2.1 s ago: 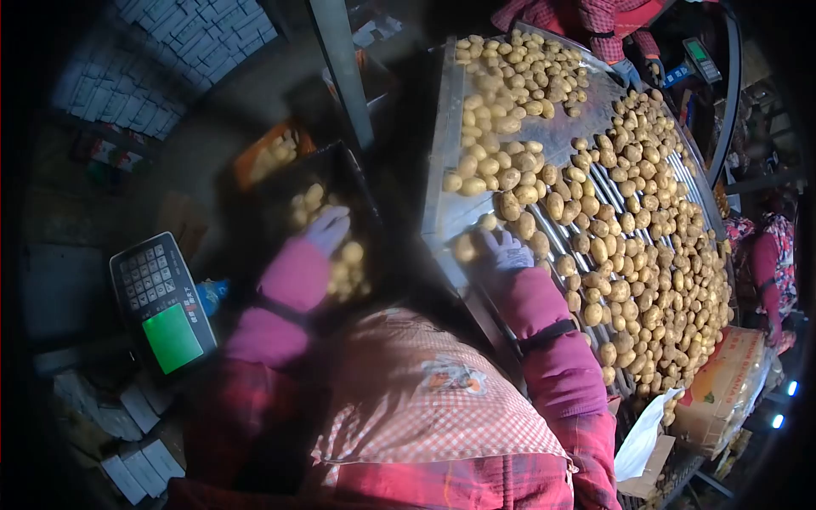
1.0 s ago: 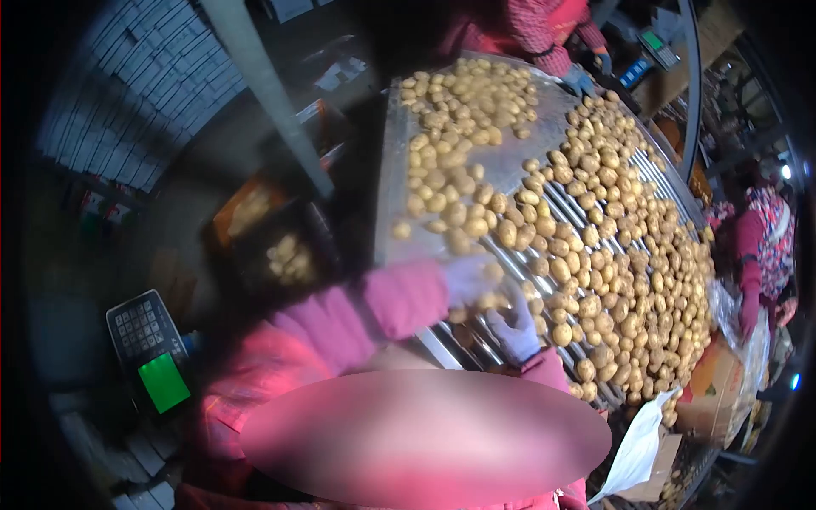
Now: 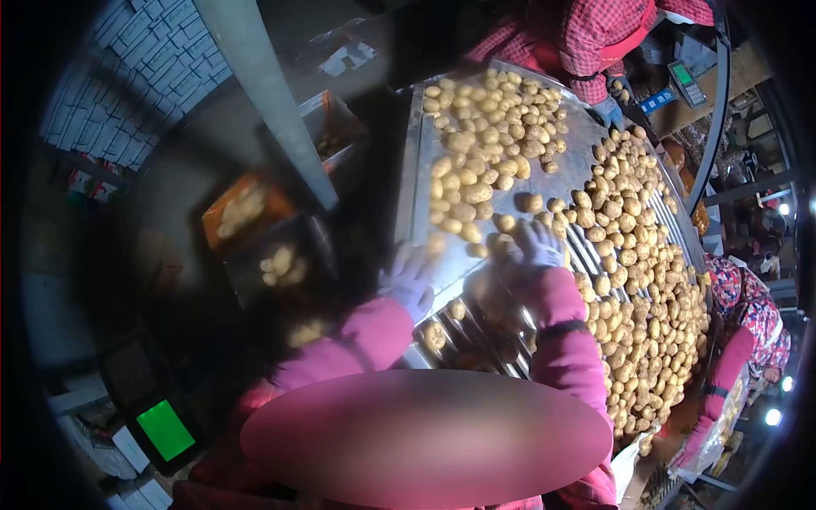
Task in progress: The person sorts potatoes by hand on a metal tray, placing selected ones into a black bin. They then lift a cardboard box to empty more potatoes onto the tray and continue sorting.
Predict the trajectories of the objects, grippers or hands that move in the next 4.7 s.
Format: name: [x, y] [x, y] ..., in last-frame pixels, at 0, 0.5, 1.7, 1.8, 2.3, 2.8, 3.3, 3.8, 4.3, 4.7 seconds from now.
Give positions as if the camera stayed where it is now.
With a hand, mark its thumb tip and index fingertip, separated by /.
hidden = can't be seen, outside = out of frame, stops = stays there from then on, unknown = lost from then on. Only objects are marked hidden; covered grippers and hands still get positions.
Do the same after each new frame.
handful of yellow potatoes: hidden hidden hidden hidden hidden hidden hidden [529, 369] [475, 370] [430, 386]
left hand: [427, 293]/[433, 265] [430, 294]/[435, 263] [435, 297]/[435, 262] [434, 298]/[436, 263] [436, 297]/[436, 262] [431, 315]/[430, 283] [501, 376]/[515, 356] [532, 365]/[539, 362] [471, 338]/[502, 346] [433, 352]/[473, 354]
right hand: [514, 247]/[526, 224] [521, 301]/[534, 271] [525, 424]/[558, 402] [512, 411]/[538, 385] [563, 401]/[583, 388] [561, 393]/[568, 379] [536, 361]/[549, 337] [575, 373]/[564, 363] [488, 418]/[491, 399] [482, 396]/[493, 364]

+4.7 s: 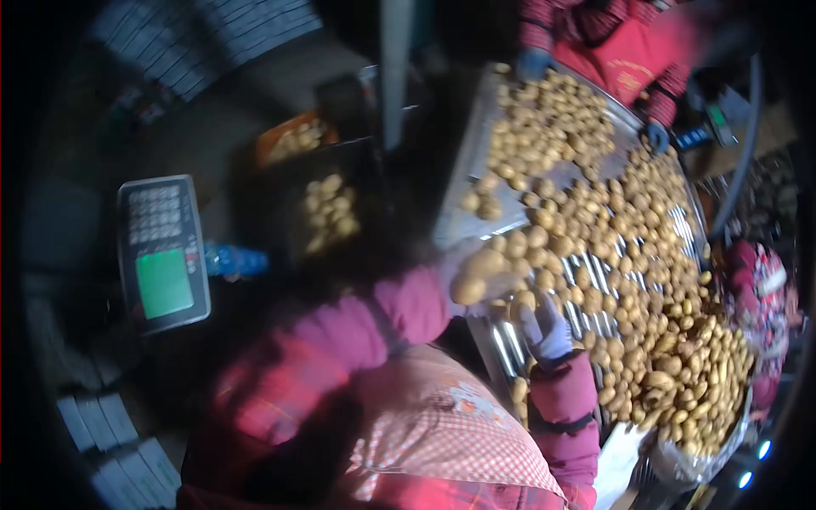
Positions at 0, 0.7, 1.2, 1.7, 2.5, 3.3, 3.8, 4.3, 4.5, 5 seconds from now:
left hand: [490, 233]/[521, 253] [372, 189]/[391, 189] [552, 239]/[546, 223] [550, 237]/[562, 219] [573, 270]/[576, 252] [515, 254]/[520, 237] [528, 263]/[555, 242] [505, 332]/[522, 312] [506, 329]/[518, 309] [511, 327]/[517, 304]
right hand: [517, 316]/[528, 291] [559, 321]/[564, 309] [555, 240]/[565, 237] [608, 307]/[603, 305] [605, 285]/[599, 277] [563, 357]/[579, 340] [549, 331]/[572, 308] [602, 306]/[612, 299] [557, 310]/[567, 293] [609, 360]/[626, 354]

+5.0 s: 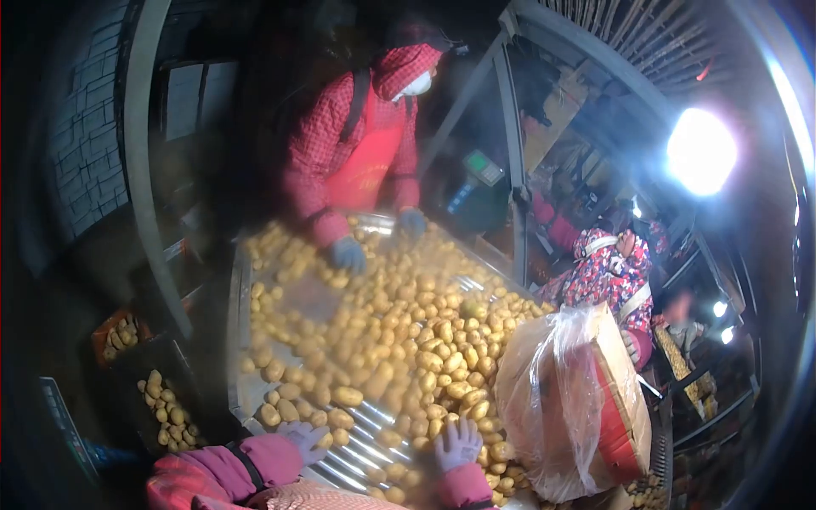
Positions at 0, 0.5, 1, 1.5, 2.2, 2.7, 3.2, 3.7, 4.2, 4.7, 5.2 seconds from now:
left hand: [326, 454]/[324, 434] [326, 451]/[321, 433] [328, 450]/[323, 428] [321, 460]/[327, 439] [327, 452]/[325, 431] [328, 451]/[322, 434] [329, 451]/[322, 434] [329, 451]/[322, 434] [328, 451]/[323, 433] [321, 434]/[315, 413] [325, 435]/[314, 408]
right hand: [437, 435]/[449, 421] [451, 420]/[461, 411] [434, 421]/[447, 408] [436, 419]/[446, 405] [435, 404]/[451, 395] [433, 400]/[450, 395] [431, 404]/[451, 396] [428, 407]/[447, 396] [430, 409]/[450, 398] [417, 412]/[433, 395] [359, 464]/[355, 439]

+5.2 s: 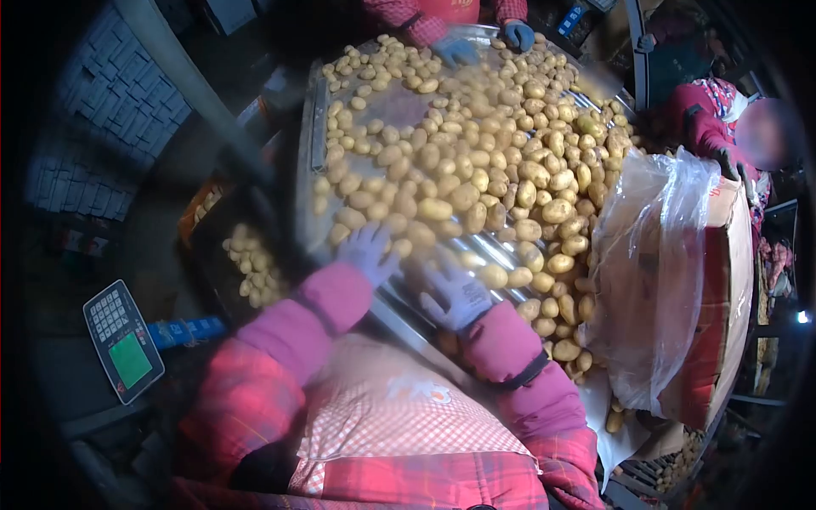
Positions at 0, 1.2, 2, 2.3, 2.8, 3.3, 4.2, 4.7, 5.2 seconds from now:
left hand: [398, 258]/[388, 224] [393, 269]/[393, 241] [393, 266]/[391, 243] [392, 263]/[390, 236] [394, 264]/[394, 238] [397, 264]/[393, 237] [394, 268]/[393, 242] stops
right hand: [428, 296]/[430, 263] [559, 348]/[563, 344] [717, 197]/[741, 190] [704, 92]/[703, 79] [720, 375]/[725, 366] [656, 322]/[661, 310] [505, 257]/[527, 248] [717, 239]/[747, 238] [715, 356]/[722, 354]

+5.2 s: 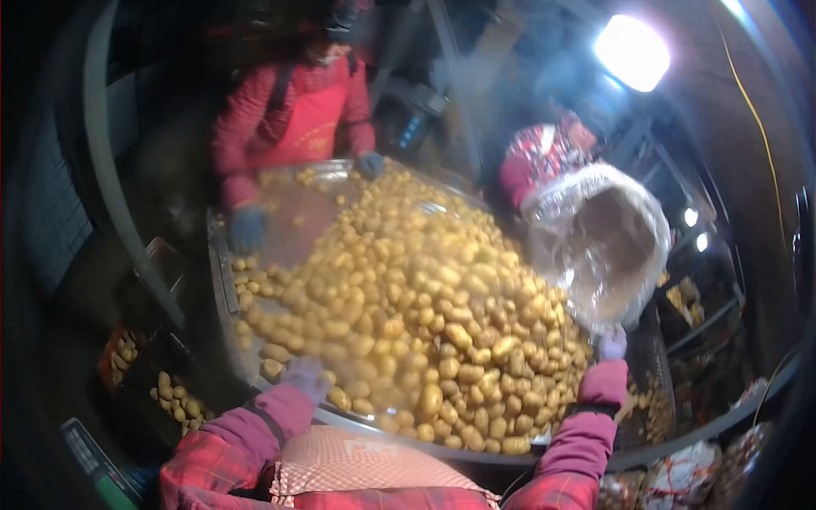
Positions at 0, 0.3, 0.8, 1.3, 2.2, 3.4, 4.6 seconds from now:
left hand: [327, 382]/[319, 366] [328, 380]/[319, 362] [352, 398]/[358, 375] [311, 353]/[318, 343] [325, 392]/[326, 369] [322, 386]/[320, 371] [313, 383]/[314, 368]
right hand: [607, 328]/[614, 323] [551, 353]/[557, 347] [474, 346]/[486, 325] [474, 354]/[488, 332] [604, 345]/[634, 347] [593, 321]/[608, 306] [626, 356]/[643, 340]

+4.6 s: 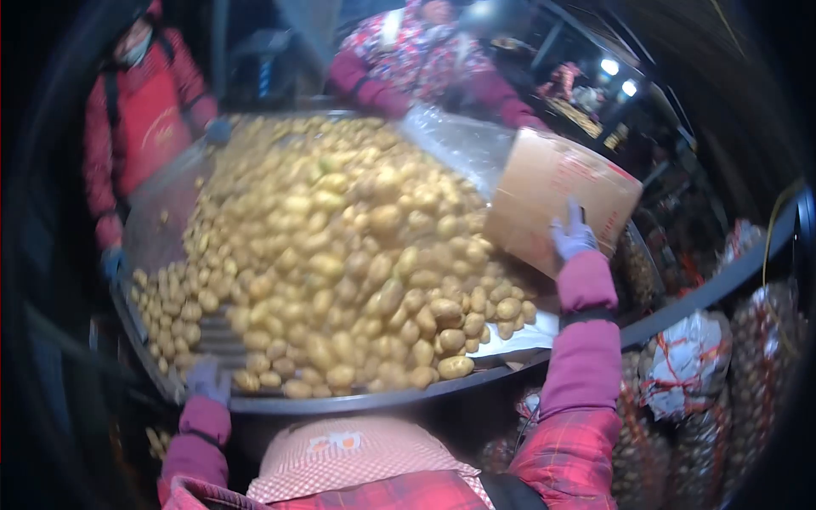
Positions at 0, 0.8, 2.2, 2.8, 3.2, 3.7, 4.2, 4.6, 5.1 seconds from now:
cardboard banana box: [561, 204] [583, 243] [81, 434] hidden hidden hidden hidden hidden hidden
left hand: [222, 375]/[215, 361] [222, 372]/[216, 367] [276, 498]/[255, 476] [232, 500]/[201, 481] outside unknown
right hand: [554, 222]/[572, 197] [564, 271]/[592, 253] [275, 392]/[258, 371] [276, 383]/[272, 385] [233, 392]/[219, 380] unknown

